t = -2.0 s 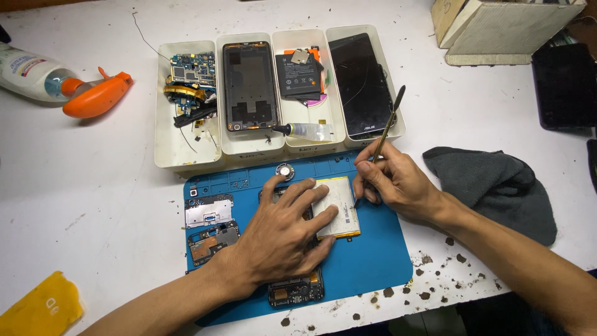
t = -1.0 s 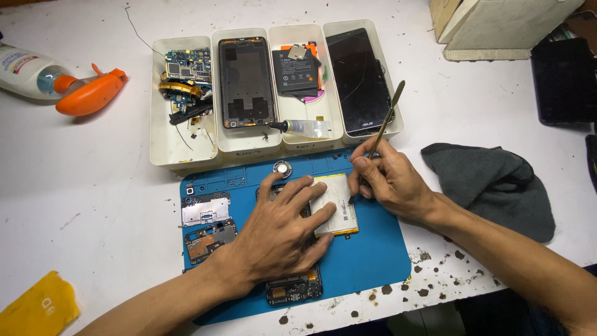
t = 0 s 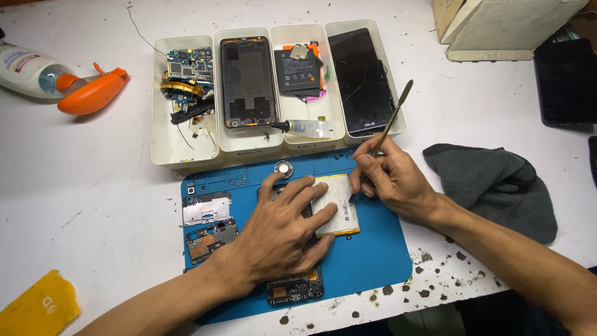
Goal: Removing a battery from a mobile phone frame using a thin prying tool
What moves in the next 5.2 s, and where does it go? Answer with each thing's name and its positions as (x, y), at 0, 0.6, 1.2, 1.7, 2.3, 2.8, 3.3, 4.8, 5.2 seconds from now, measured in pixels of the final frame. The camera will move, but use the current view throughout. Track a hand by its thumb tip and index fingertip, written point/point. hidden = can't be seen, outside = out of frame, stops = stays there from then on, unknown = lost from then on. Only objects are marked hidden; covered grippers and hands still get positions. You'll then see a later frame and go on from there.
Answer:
thin brass prying tool: (382, 140) (378, 141) (379, 141) (380, 141) (380, 142) (381, 141) (380, 142) (493, 117) (485, 327)
left hand: (332, 240)/(333, 210) (332, 240)/(331, 210) (331, 240)/(333, 210) (332, 240)/(333, 210) (332, 239)/(332, 209) (332, 241)/(332, 209) (331, 240)/(332, 209) (324, 243)/(330, 202) outside/(370, 324)
right hand: (358, 160)/(357, 160) (355, 161)/(355, 165) (356, 163)/(354, 165) (358, 160)/(356, 159) (358, 163)/(354, 162) (358, 162)/(356, 162) (359, 165)/(355, 164) (477, 130)/(449, 128) outside

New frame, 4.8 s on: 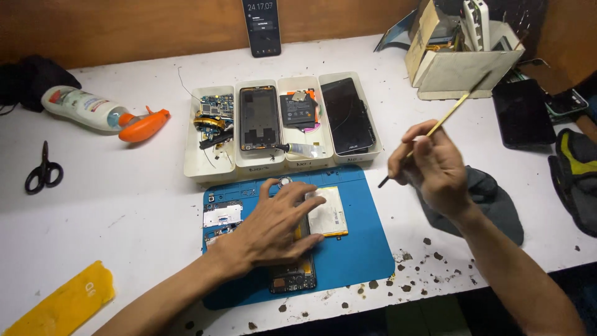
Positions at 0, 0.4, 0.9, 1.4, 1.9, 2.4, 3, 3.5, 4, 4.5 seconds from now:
white phone battery with yellow edges: (326, 211) (326, 211) (326, 211) (326, 211) (326, 211) (330, 214) (340, 209) (341, 224) (338, 220) (340, 231)
thin brass prying tool: (435, 129) (452, 303) outside outside (444, 312) (431, 285) (414, 250) (387, 239) (382, 225) (371, 215)
left hand: (318, 238)/(323, 204) (362, 335)/(354, 301) outside outside (304, 238)/(327, 211) (317, 228)/(333, 200) (331, 206)/(326, 198) (325, 214)/(333, 211) (317, 214)/(334, 207) (302, 205)/(301, 200)
right hand: (423, 138)/(407, 139) (454, 311)/(428, 315) outside outside (485, 335)/(444, 310) unknown

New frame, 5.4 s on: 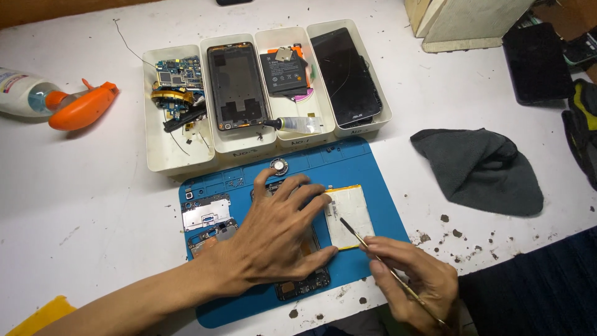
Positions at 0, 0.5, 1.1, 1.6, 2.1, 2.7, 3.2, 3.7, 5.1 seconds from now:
thin brass prying tool: (392, 273) (374, 283) (368, 282) (374, 278) (368, 283) (365, 286) (363, 287) (363, 280) (371, 281)
left hand: (336, 255)/(325, 205) (320, 263)/(333, 226) (319, 264)/(335, 223) (318, 265)/(334, 225) (317, 263)/(330, 235) stops
right hand: (374, 262)/(369, 248) (353, 257)/(349, 249) (346, 251)/(345, 246) (350, 253)/(349, 245) (341, 252)/(342, 247) (340, 254)/(340, 248) (338, 254)/(339, 247) (343, 250)/(344, 244) (348, 255)/(347, 243)

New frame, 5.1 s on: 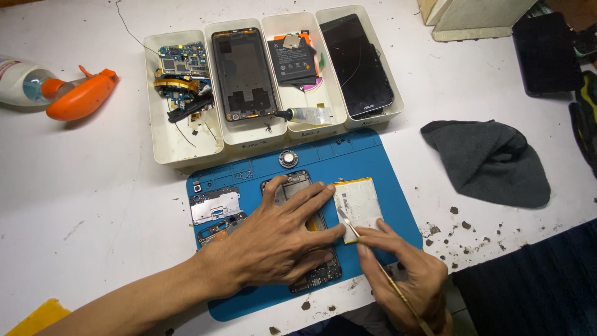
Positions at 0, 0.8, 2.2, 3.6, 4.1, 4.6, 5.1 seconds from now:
thin brass prying tool: (385, 273) (400, 272) (390, 277) (385, 280) (382, 279) stops
right hand: (361, 248)/(361, 236) (368, 239)/(362, 234) (360, 245)/(349, 236) (359, 245)/(347, 239) (358, 244)/(347, 240) (358, 243)/(346, 236) (358, 242)/(347, 234)

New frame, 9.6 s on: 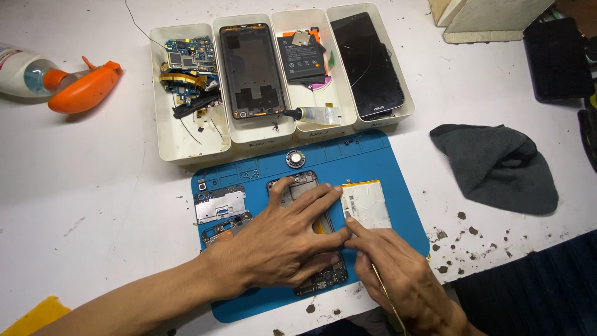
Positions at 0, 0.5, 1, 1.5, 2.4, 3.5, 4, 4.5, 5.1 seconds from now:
thin brass prying tool: (382, 283) (381, 282) (382, 282) (387, 281) (395, 277) (386, 277) (388, 277) (397, 276) (402, 275)
left hand: (336, 260)/(338, 239) (335, 259)/(335, 241) (335, 260)/(338, 240) (335, 260)/(335, 241) (334, 261)/(348, 232) (335, 260)/(337, 241) (335, 261)/(338, 239) (335, 262)/(348, 233) (335, 262)/(346, 235)
right hand: (356, 255)/(347, 243) (355, 256)/(345, 239) (358, 249)/(346, 241) (357, 249)/(347, 240) (363, 240)/(357, 235) (355, 240)/(350, 234) (354, 241)/(349, 232) (357, 237)/(357, 229) (361, 239)/(361, 227)

